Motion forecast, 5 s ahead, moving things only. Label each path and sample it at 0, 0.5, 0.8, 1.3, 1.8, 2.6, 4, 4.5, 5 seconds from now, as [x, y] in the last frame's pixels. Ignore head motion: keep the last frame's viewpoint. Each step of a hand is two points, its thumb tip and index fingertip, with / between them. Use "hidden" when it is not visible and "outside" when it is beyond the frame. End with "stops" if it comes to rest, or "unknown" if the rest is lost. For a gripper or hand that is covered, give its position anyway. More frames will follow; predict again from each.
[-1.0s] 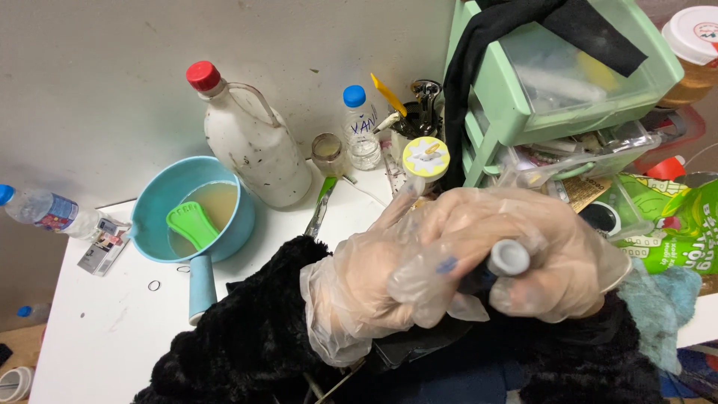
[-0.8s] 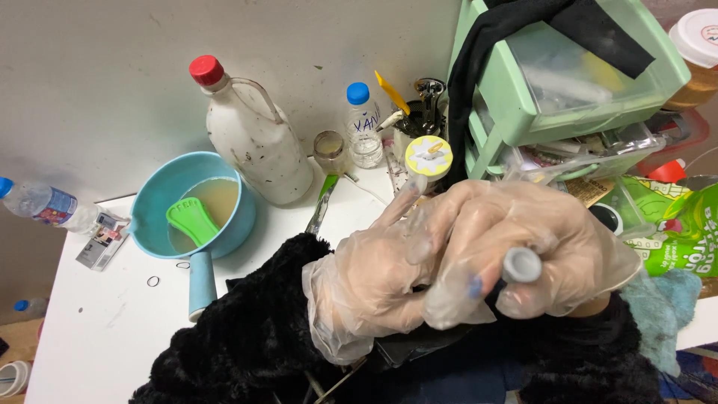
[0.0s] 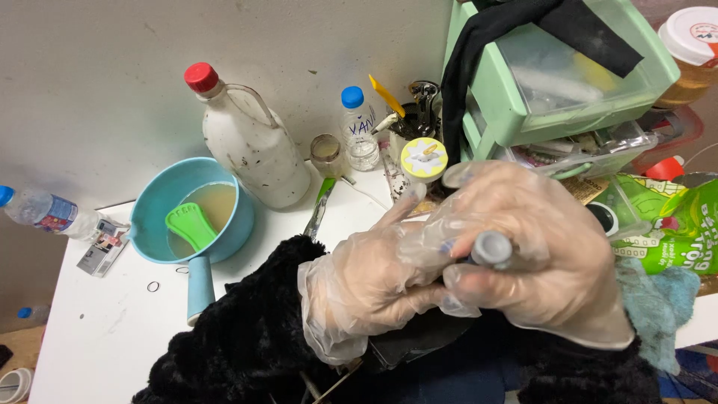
dark screwdriver with gray cap: [485, 252] [496, 280] [482, 275] [501, 270] [490, 267] [484, 255] [491, 259] [478, 271] [481, 267]
left hand: [449, 296]/[479, 243] [476, 294]/[510, 248] [456, 320]/[491, 248] [453, 302]/[481, 255] [453, 302]/[490, 246] [457, 314]/[486, 238] [463, 313]/[490, 240] [446, 302]/[475, 277] [455, 303]/[479, 272]
right hand: [463, 283]/[450, 255] [487, 319]/[449, 293] [454, 330]/[437, 276] [446, 303]/[473, 270] [455, 326]/[456, 265] [424, 242]/[459, 257] [448, 254]/[468, 261] [474, 302]/[439, 273] [454, 311]/[466, 260]

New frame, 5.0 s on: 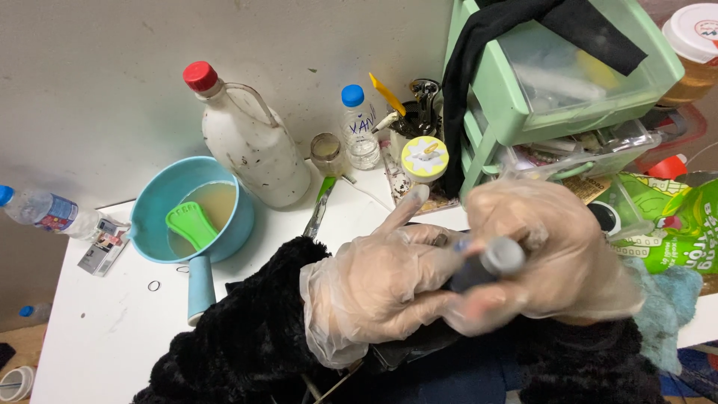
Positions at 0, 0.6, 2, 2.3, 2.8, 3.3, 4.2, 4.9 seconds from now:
dark screwdriver with gray cap: [486, 267] [479, 273] [495, 282] [495, 280] [492, 278] [478, 274] [476, 272] [479, 259]
left hand: [459, 303]/[483, 271] [456, 306]/[461, 273] [461, 309]/[484, 288] [463, 316]/[478, 276] [458, 312]/[476, 276] [455, 312]/[480, 256] [454, 308]/[480, 251] [457, 301]/[473, 245]
right hand: [459, 312]/[471, 260] [473, 310]/[457, 261] [484, 321]/[462, 276] [482, 326]/[464, 265] [465, 323]/[458, 265] [468, 300]/[442, 261] [461, 312]/[446, 257] [450, 301]/[460, 241]

